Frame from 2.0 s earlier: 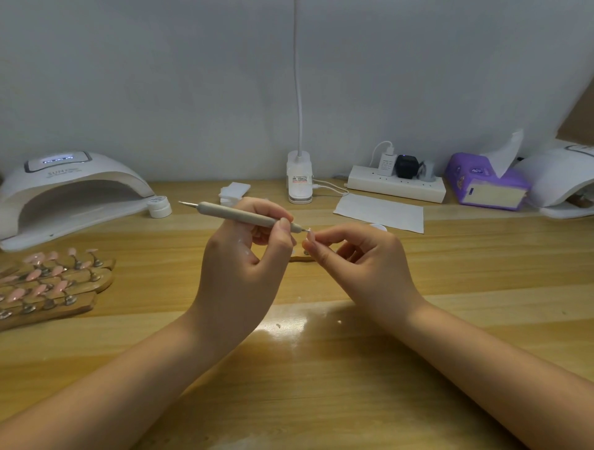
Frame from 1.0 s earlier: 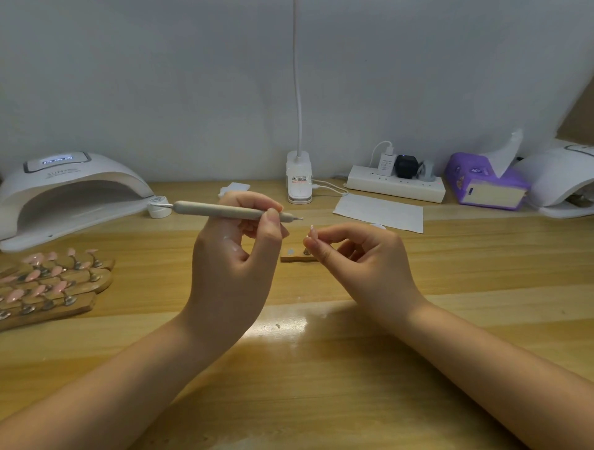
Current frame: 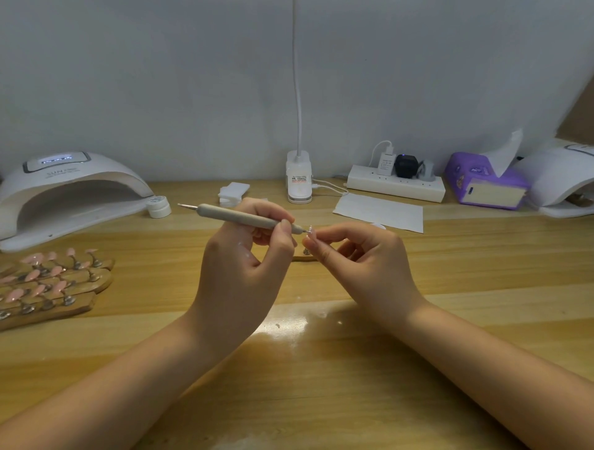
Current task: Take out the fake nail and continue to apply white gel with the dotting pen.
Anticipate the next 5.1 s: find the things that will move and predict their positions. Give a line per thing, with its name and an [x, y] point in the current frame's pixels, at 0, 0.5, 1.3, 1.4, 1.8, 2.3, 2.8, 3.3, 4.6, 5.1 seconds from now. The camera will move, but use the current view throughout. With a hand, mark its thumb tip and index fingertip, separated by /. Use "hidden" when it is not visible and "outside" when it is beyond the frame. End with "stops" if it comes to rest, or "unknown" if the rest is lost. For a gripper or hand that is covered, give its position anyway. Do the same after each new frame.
double-ended dotting pen: [243, 218] [238, 217] [245, 223] [244, 223] [245, 223] [219, 214] [223, 227] [218, 226] [222, 225] [234, 205]
pink fake nail with white dots on metal stand: [311, 234] [312, 233] [312, 233] [312, 233] [312, 234] [323, 222] [301, 231] [286, 244] stops
small white gel jar: [377, 227] [377, 227] [377, 227] [377, 227] [377, 227] [377, 227] [377, 227] [377, 227] [376, 223] [300, 237]
left hand: [289, 219]/[294, 217] [286, 217]/[291, 215] [293, 224]/[298, 221] [292, 225]/[297, 221] [292, 224]/[297, 222] [257, 205]/[262, 200] [253, 220]/[258, 218] [246, 219]/[250, 217] [254, 217]/[260, 215] [272, 212]/[277, 217]
right hand: [310, 244]/[306, 234] [309, 242]/[307, 233] [309, 243]/[307, 231] [309, 243]/[307, 232] [309, 244]/[307, 231] [319, 235]/[316, 223] [296, 233]/[300, 238] [287, 238]/[290, 251] [362, 229]/[377, 222] [288, 250]/[309, 236]

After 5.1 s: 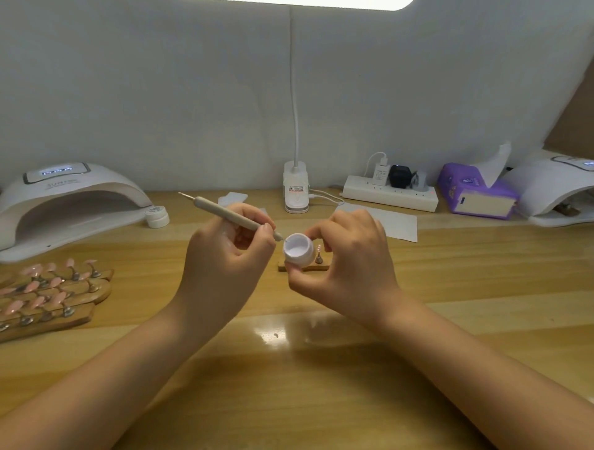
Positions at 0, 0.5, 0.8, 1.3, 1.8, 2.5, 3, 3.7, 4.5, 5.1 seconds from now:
double-ended dotting pen: [234, 217] [241, 223] [233, 216] [230, 219] [216, 220] [200, 231] [211, 236] [213, 222] [226, 224] [228, 226]
pink fake nail with white dots on metal stand: [287, 256] [287, 256] [287, 256] [287, 256] [287, 256] [287, 256] [287, 259] [291, 255] [298, 231] [296, 234]
small white gel jar: [298, 250] [298, 251] [298, 250] [301, 243] [382, 231] [380, 247] stops
left hand: [270, 224]/[275, 229] [272, 231]/[279, 236] [268, 219]/[274, 225] [254, 217]/[269, 229] [241, 214]/[254, 222] [225, 221]/[232, 225] [235, 227]/[245, 230] [244, 212]/[251, 218] [269, 219]/[274, 219] [273, 222]/[278, 222]
right hand: [286, 261]/[306, 246] [285, 262]/[305, 246] [284, 259]/[306, 245] [289, 256]/[311, 241] [371, 235]/[383, 237] [288, 262]/[294, 266] [289, 261]/[288, 267] [289, 255]/[284, 257] [295, 235]/[291, 234] [294, 238]/[289, 234]

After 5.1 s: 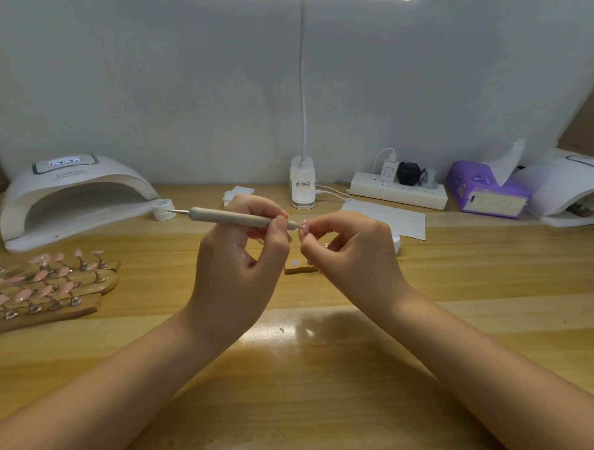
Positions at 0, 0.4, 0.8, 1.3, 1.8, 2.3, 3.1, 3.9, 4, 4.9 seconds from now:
double-ended dotting pen: [237, 218] [238, 218] [239, 217] [240, 217] [231, 216] [236, 217] [206, 210] [220, 229] [217, 229] [210, 229]
pink fake nail with white dots on metal stand: [304, 228] [303, 228] [303, 228] [302, 228] [305, 225] [304, 226] [304, 226] [290, 259] stops
wooden nail holder strip: [302, 267] [302, 267] [302, 267] [302, 267] [302, 267] [302, 267] [302, 267] [302, 267] [302, 267] [323, 269]
left hand: [281, 215]/[287, 215] [283, 215]/[288, 213] [283, 214]/[288, 214] [284, 215]/[287, 216] [278, 212]/[283, 213] [279, 215]/[284, 216] [244, 202]/[252, 203] [248, 224]/[252, 227] [246, 224]/[251, 225] [234, 222]/[241, 225]
right hand: [302, 233]/[296, 229] [301, 233]/[295, 229] [301, 234]/[295, 230] [300, 232]/[293, 228] [299, 231]/[294, 226] [299, 232]/[294, 226] [297, 230]/[297, 230] [296, 257]/[304, 270] [317, 254]/[336, 269] [354, 282]/[354, 267]

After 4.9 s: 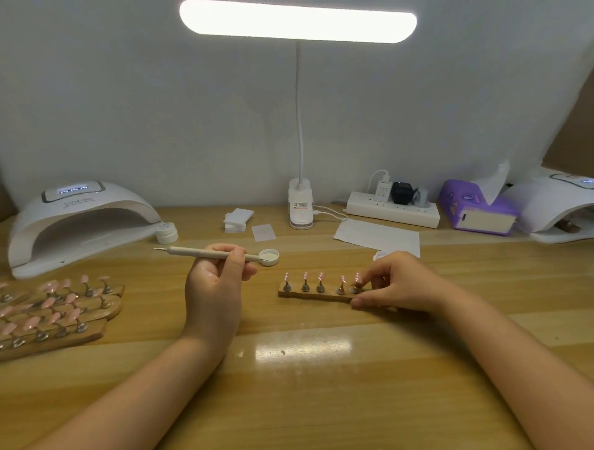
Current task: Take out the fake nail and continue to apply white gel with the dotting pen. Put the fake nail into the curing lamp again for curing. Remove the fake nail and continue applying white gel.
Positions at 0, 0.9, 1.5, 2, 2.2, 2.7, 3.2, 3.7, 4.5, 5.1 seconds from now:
double-ended dotting pen: [213, 254] [476, 233] [464, 240] [462, 242] [460, 241] [459, 241] [456, 232] [315, 193] [39, 180] [37, 170]
wooden nail holder strip: [321, 293] outside outside [580, 227] [574, 224] stops
wooden nail holder strip: [78, 294] [78, 294] [78, 294] [78, 294] [78, 294] [78, 294] [78, 294] [78, 294] [78, 294] [97, 291]
left hand: [236, 246]/[243, 249] [499, 237]/[513, 242] [483, 240]/[492, 248] [480, 242]/[488, 243] [481, 241]/[488, 244] [477, 242]/[485, 242] [475, 231]/[483, 235] [338, 190]/[345, 194] [74, 170]/[89, 175] [79, 161]/[97, 167]
right hand: [352, 303]/[351, 287] outside outside outside outside [583, 172]/[575, 177] [572, 199]/[593, 189] [391, 213]/[388, 215] [128, 288]/[131, 272] [134, 286]/[137, 281]

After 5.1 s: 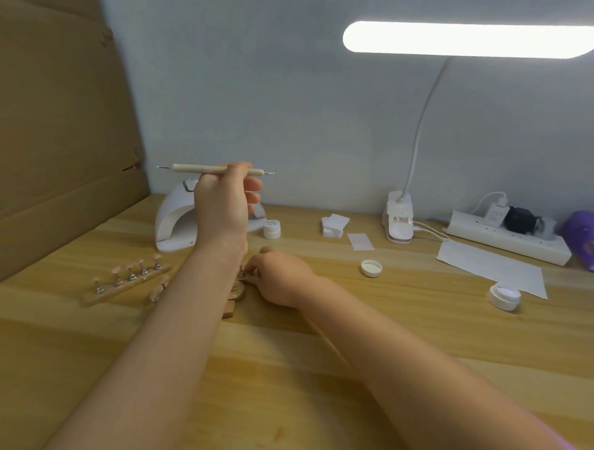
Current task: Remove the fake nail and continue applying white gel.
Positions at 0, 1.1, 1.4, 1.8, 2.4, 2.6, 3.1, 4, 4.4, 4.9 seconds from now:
double-ended dotting pen: [216, 170] [344, 262] [352, 266] [358, 264] [380, 276] [380, 282] [383, 284] [375, 286] [366, 277] [359, 267]
wooden nail holder strip: [239, 276] [428, 309] [429, 310] [428, 312] [428, 312] [428, 312] [434, 312] [453, 319] [497, 331] [497, 331]
left hand: [242, 163]/[261, 171] [366, 259]/[371, 263] [374, 264]/[383, 270] [380, 265]/[389, 259] [395, 282]/[401, 265] [397, 298]/[404, 271] [408, 298]/[404, 269] [401, 300]/[390, 266] [393, 282]/[388, 261] [380, 265]/[387, 261]
right hand: [249, 275]/[249, 270] [464, 313]/[453, 306] [468, 317]/[461, 306] [449, 312]/[453, 321] [431, 304]/[425, 302] [422, 306]/[411, 295] [420, 301]/[414, 300] [427, 308]/[409, 297] [511, 281]/[526, 252] [484, 302]/[512, 256]

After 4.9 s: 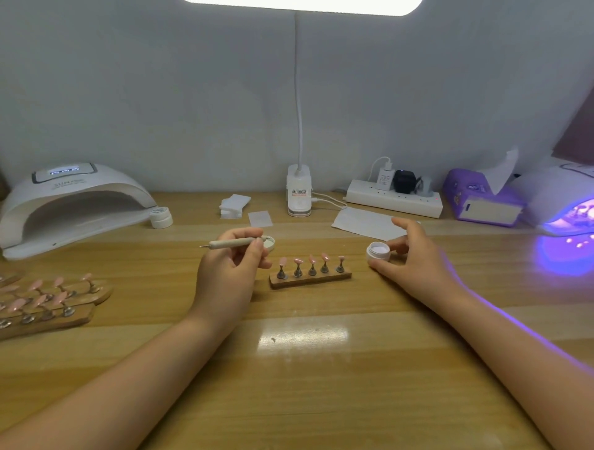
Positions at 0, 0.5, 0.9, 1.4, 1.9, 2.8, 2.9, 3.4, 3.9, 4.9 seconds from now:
double-ended dotting pen: [234, 243] [256, 237] [270, 251] [273, 251] [251, 241] [256, 256] [256, 256] [256, 255] [253, 248] [231, 245]
small white gel jar: [378, 252] [326, 273] [319, 275] [317, 275] [318, 272] [319, 266] [319, 265] [322, 264] [323, 262] [371, 243]
left hand: [257, 238]/[264, 232] [287, 242]/[293, 242] [302, 255]/[306, 249] [303, 259]/[307, 254] [281, 240]/[288, 244] [291, 262]/[291, 254] [288, 260]/[290, 253] [287, 259]/[290, 251] [279, 240]/[288, 250] [255, 238]/[264, 234]
right hand: [367, 260]/[389, 214] [319, 292]/[331, 232] [312, 295]/[329, 233] [311, 295]/[328, 234] [311, 293]/[333, 232] [312, 286]/[341, 229] [312, 285]/[340, 228] [314, 283]/[342, 228] [315, 282]/[343, 229] [362, 250]/[391, 215]

